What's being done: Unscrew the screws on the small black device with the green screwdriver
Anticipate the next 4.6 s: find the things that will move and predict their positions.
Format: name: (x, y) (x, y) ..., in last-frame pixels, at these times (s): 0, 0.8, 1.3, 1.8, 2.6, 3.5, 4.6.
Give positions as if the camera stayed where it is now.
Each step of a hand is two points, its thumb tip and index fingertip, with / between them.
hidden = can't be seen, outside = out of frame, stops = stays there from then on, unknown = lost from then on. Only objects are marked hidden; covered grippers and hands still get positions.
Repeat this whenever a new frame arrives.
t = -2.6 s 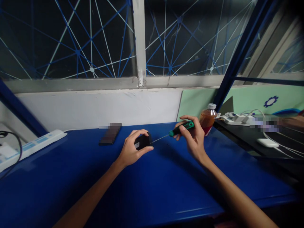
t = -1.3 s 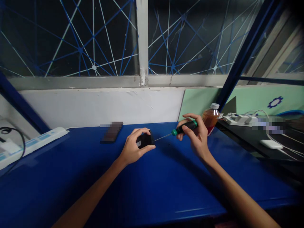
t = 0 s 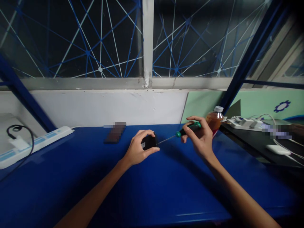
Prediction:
small black device: (149, 142) (153, 141) (154, 140) (155, 140) (152, 140) (150, 148) (149, 146)
green and black screwdriver: (183, 132) (184, 128) (185, 128) (187, 128) (184, 127) (188, 128) (192, 129)
left hand: (158, 149)/(155, 138) (163, 145)/(159, 137) (164, 145)/(159, 137) (165, 146)/(160, 138) (161, 144)/(156, 137) (162, 154)/(159, 146) (155, 153)/(159, 140)
right hand: (186, 127)/(189, 120) (186, 125)/(189, 122) (185, 125)/(189, 123) (187, 124)/(191, 122) (185, 126)/(187, 122) (186, 123)/(190, 124) (192, 124)/(196, 126)

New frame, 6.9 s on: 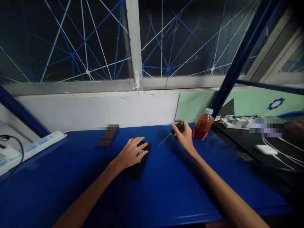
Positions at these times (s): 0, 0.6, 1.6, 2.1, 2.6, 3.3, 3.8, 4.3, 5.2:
green and black screwdriver: (174, 131) (174, 133) (175, 135) (173, 135) (172, 135) (172, 135) (171, 136) stops
left hand: (147, 151)/(148, 144) (137, 142)/(136, 142) (140, 144)/(139, 142) (155, 153)/(156, 147) (153, 151)/(154, 150) (150, 147)/(153, 148) (151, 149)/(153, 150) stops
right hand: (173, 124)/(176, 122) (175, 124)/(178, 126) (176, 126)/(178, 128) (175, 126)/(178, 129) (173, 127)/(176, 129) (173, 128)/(177, 128) (172, 130)/(176, 129) (171, 131)/(175, 129) (168, 133)/(173, 126)

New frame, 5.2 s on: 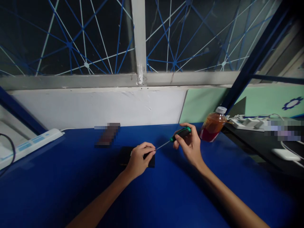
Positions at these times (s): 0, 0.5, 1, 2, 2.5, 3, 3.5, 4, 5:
small black device: (141, 158) (141, 157) (141, 157) (145, 149) stops
left hand: (155, 151)/(158, 153) (155, 153)/(159, 154) (157, 154)/(160, 151) (157, 160)/(152, 134) (156, 160)/(153, 136) (157, 161)/(154, 138) (157, 162)/(156, 139) (156, 161)/(154, 137) (156, 162)/(152, 136)

